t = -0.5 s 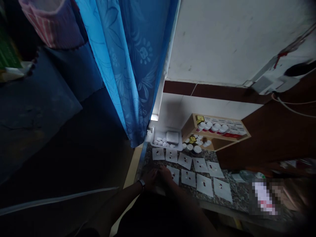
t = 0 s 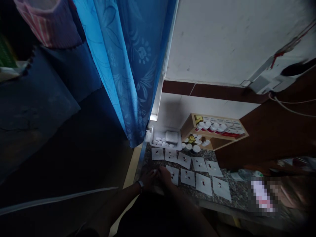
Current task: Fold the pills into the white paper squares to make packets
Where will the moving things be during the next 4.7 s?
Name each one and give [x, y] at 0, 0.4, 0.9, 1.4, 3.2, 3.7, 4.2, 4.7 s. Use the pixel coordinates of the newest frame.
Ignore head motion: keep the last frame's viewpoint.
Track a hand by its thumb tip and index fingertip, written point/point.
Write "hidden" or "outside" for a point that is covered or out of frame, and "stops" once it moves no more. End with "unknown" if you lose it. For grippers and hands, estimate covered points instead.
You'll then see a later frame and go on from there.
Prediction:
left hand: [155, 185]/[159, 177] [156, 185]/[159, 175] [156, 185]/[160, 176] [156, 182]/[159, 178] [155, 177]/[156, 178] [153, 176]/[155, 178] [154, 174]/[154, 175] [154, 172]/[153, 174]
right hand: [158, 171]/[159, 172] [159, 172]/[158, 173] [158, 175]/[156, 175] [160, 180]/[157, 177] [159, 176]/[157, 176] [157, 177]/[156, 178] [155, 174]/[155, 175] [156, 172]/[157, 175]

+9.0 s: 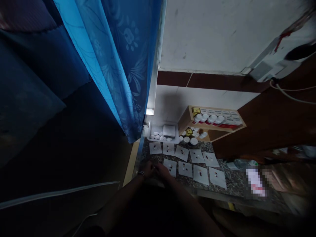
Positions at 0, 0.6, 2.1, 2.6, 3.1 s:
right hand: [155, 169]/[153, 167] [158, 165]/[156, 163] [156, 167]/[153, 164] [158, 157]/[155, 156] [163, 138]/[161, 138]

